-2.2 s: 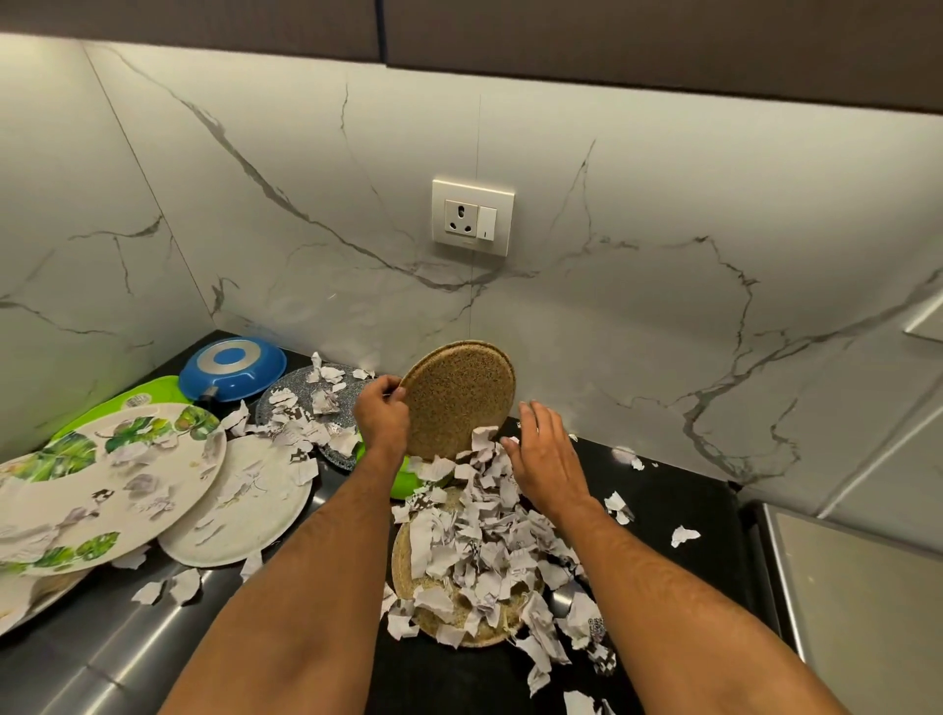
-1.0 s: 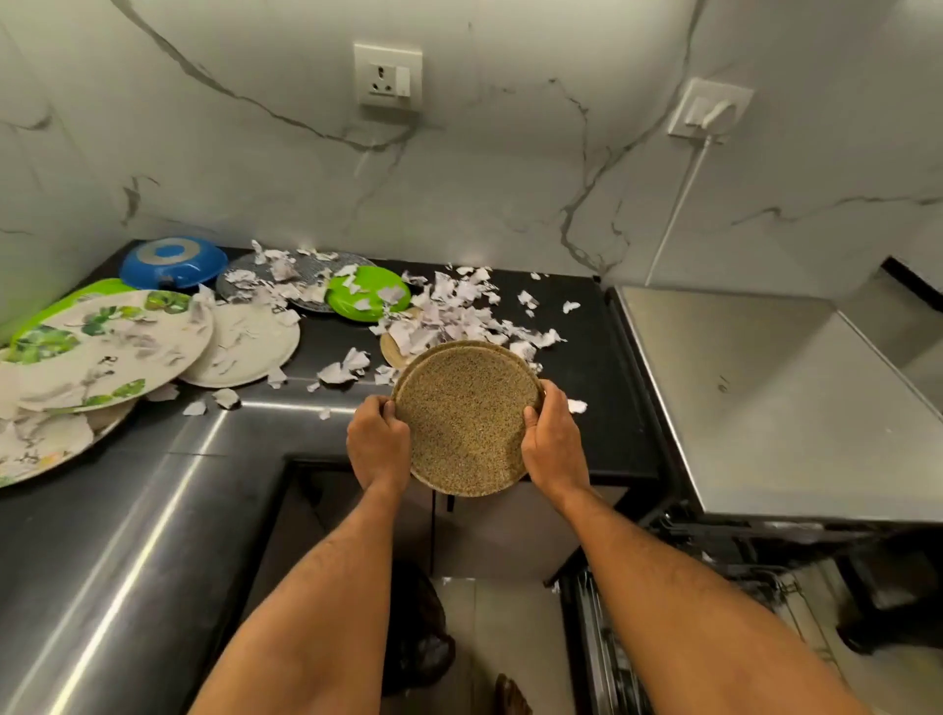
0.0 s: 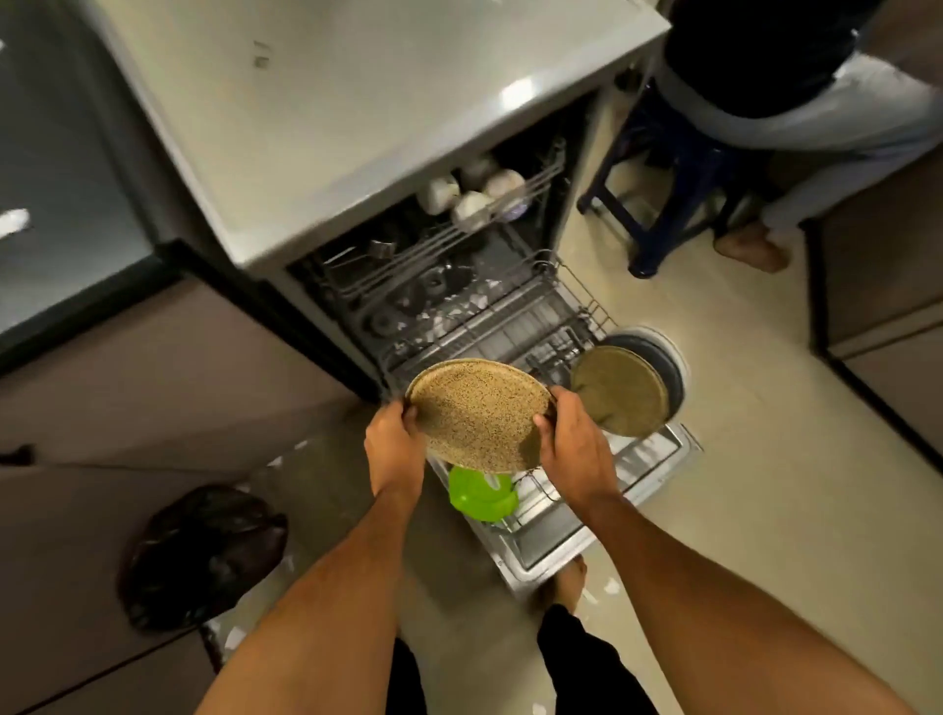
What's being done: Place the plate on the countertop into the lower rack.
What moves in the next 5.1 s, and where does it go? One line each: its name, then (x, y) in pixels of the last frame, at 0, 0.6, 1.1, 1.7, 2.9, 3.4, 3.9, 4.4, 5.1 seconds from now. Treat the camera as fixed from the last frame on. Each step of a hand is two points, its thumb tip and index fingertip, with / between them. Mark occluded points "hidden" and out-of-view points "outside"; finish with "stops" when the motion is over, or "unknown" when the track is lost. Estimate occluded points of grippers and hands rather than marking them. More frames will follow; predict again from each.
tan speckled plate: (479, 414) (595, 400) (618, 387) (605, 398) (604, 389) stops
left hand: (405, 413)/(411, 417) (558, 365)/(563, 351) (593, 347)/(597, 335) (591, 364)/(588, 346) (402, 422)/(378, 382) outside outside outside outside
right hand: (540, 418)/(550, 397) (650, 425)/(656, 415) (662, 415)/(666, 411) (640, 418)/(653, 403) (450, 420)/(468, 384) (56, 353)/(71, 280) outside outside outside

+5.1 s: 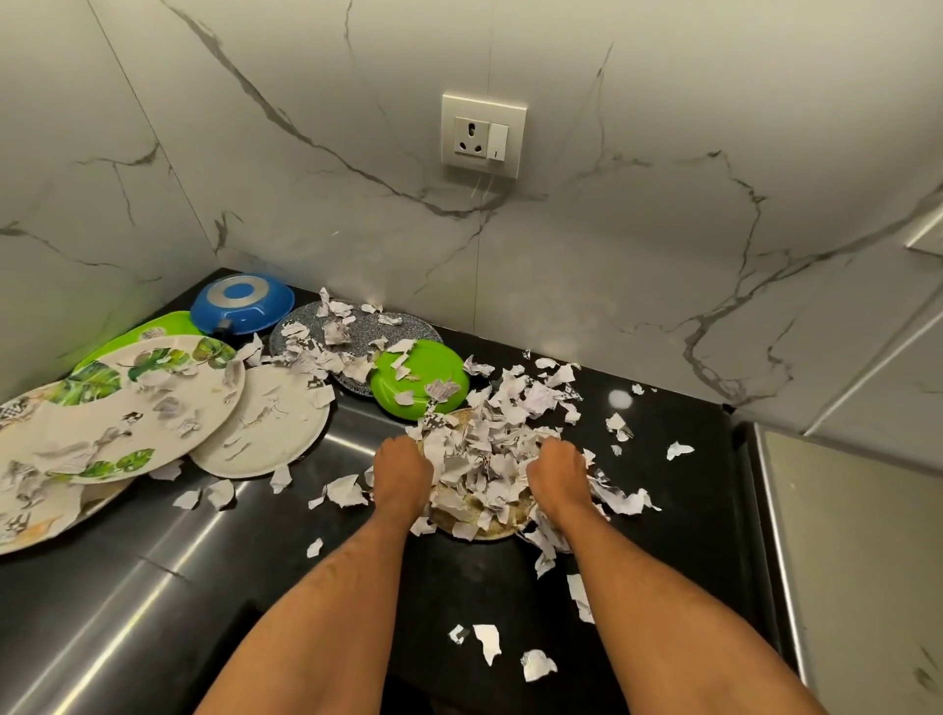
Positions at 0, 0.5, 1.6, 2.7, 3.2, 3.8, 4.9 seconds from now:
tan speckled plate: (479, 479) (490, 437) (463, 368) outside outside outside outside
left hand: (409, 461)/(406, 457) (422, 421)/(429, 422) (369, 375)/(377, 359) outside outside outside outside
right hand: (551, 464)/(546, 466) (567, 429)/(558, 413) (541, 399)/(564, 369) outside outside outside outside

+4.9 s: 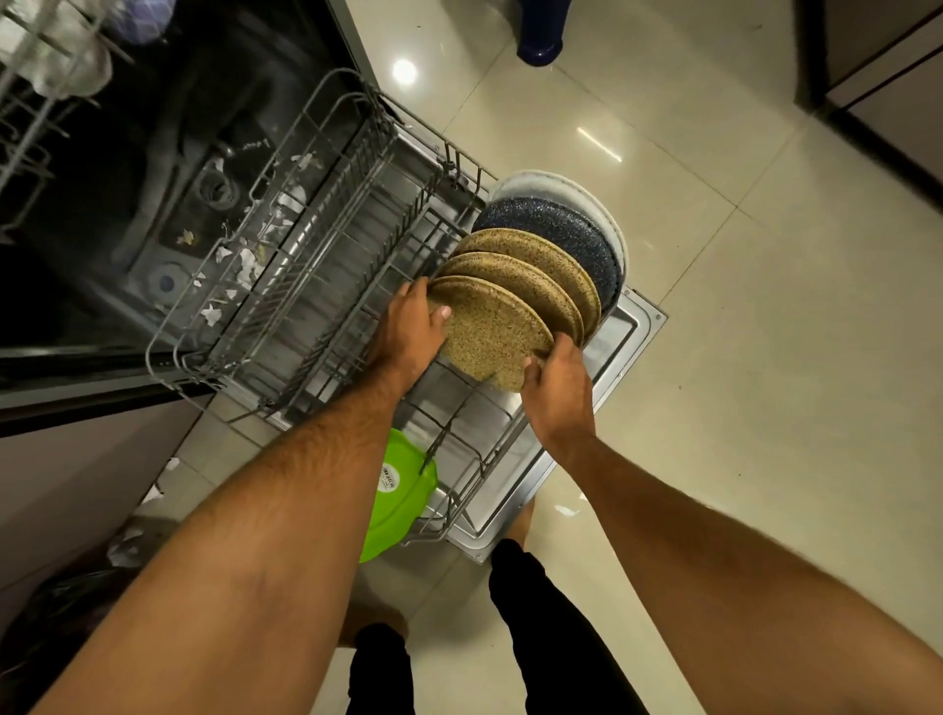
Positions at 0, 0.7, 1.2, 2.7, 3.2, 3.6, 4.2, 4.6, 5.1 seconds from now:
left hand: (445, 304)/(425, 274) (391, 392)/(373, 358) outside unknown
right hand: (532, 357)/(547, 342) (499, 403)/(538, 371) (141, 608)/(164, 522) unknown

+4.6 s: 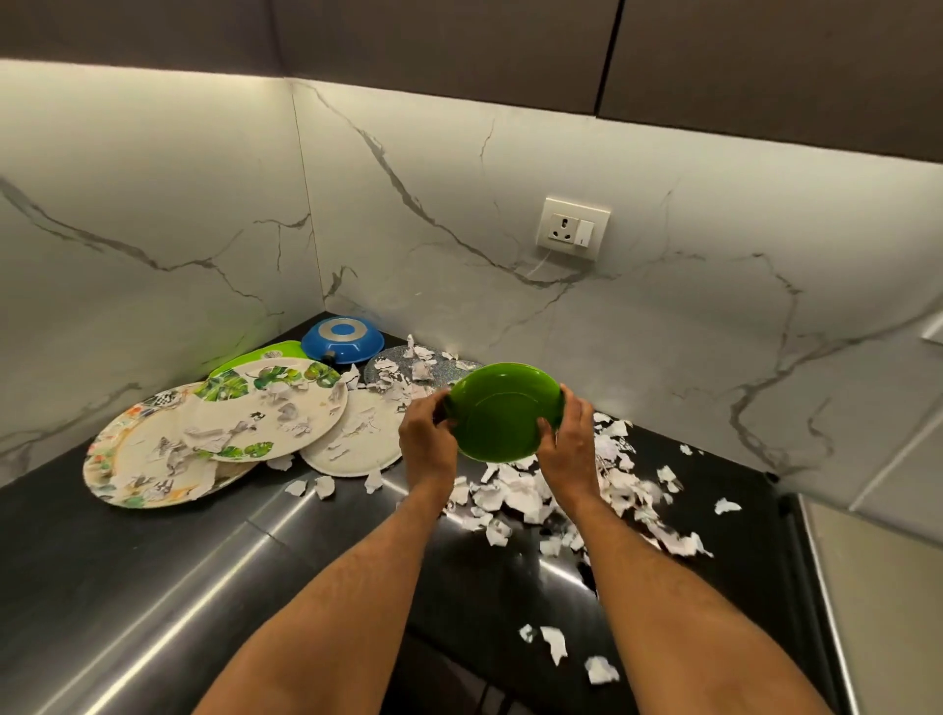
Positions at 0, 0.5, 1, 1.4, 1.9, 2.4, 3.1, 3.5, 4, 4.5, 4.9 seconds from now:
small round green plate: (504, 411) (593, 626) outside outside outside outside outside outside outside hidden hidden
left hand: (443, 425)/(445, 395) (531, 614)/(530, 570) outside outside outside outside outside outside outside outside/(549, 641) (398, 564)/(369, 508)
right hand: (543, 420)/(561, 390) (643, 678)/(682, 642) outside outside outside outside outside outside outside outside (496, 583)/(517, 533)

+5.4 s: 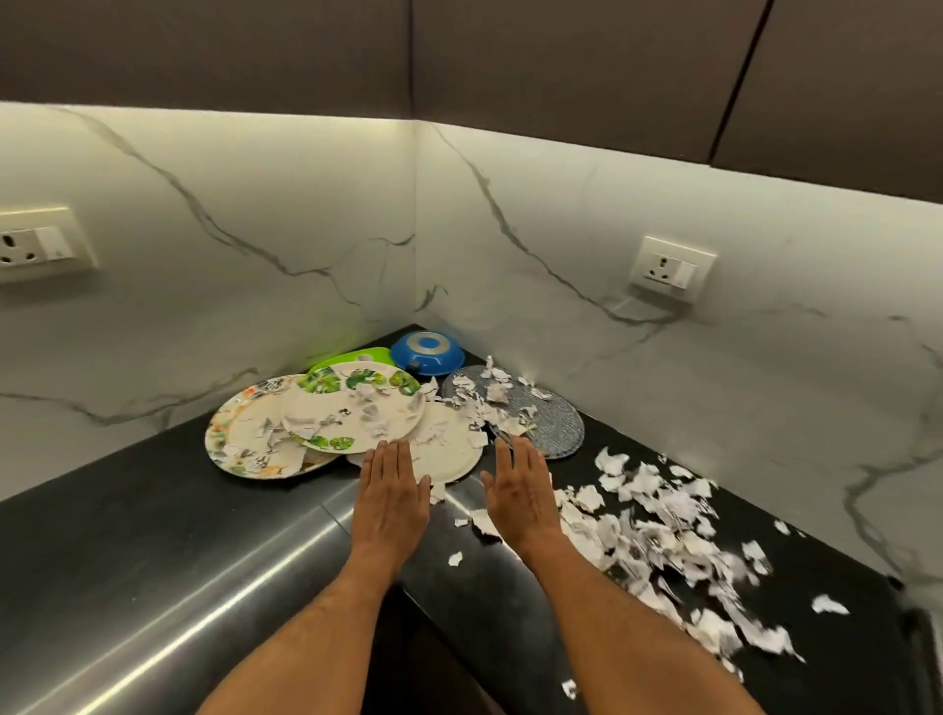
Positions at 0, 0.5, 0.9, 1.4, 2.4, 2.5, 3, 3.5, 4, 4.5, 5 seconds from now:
large white plate with green leaf print: (352, 405) (352, 405) (352, 405) (352, 400) (389, 357) (396, 359) (456, 411) (541, 568) outside outside outside
left hand: (423, 487)/(398, 450) (366, 478)/(346, 448) (324, 485)/(334, 466) (317, 458)/(328, 447) (307, 388)/(302, 375) (306, 387)/(303, 374) (352, 422)/(366, 419) (402, 585)/(409, 588) outside outside outside
right hand: (485, 478)/(502, 444) (425, 448)/(435, 423) (384, 473)/(376, 457) (376, 472)/(365, 455) (430, 388)/(430, 393) (443, 398)/(442, 400) (535, 492)/(534, 489) outside/(684, 686) outside outside outside

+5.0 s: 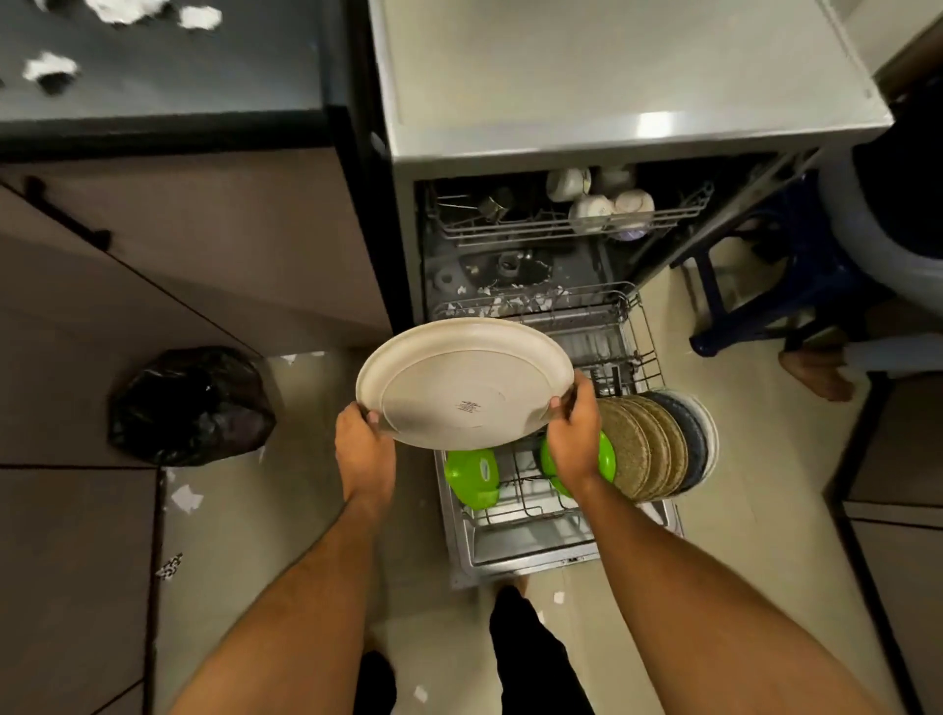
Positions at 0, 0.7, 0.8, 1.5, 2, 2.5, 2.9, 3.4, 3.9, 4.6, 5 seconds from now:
large white plate with green leaf print: (464, 383) (548, 344) (549, 342) (555, 338) (556, 322) (534, 308) (509, 305) (514, 330) (511, 346) (513, 345) (502, 346)
left hand: (368, 415)/(367, 410) (455, 344)/(464, 357) (457, 342)/(466, 349) (480, 367)/(481, 346) (478, 330)/(483, 314) (464, 313)/(467, 299) (443, 311)/(445, 304) (457, 351)/(458, 331) (460, 371)/(459, 355) (452, 371)/(450, 363) (394, 378)/(373, 361)
right hand: (553, 404)/(561, 377) (616, 364)/(623, 347) (615, 355)/(623, 335) (623, 357)/(622, 328) (620, 325)/(620, 314) (590, 316)/(587, 302) (553, 321)/(557, 299) (559, 344)/(562, 315) (561, 376)/(555, 339) (561, 377)/(565, 335) (495, 376)/(517, 342)

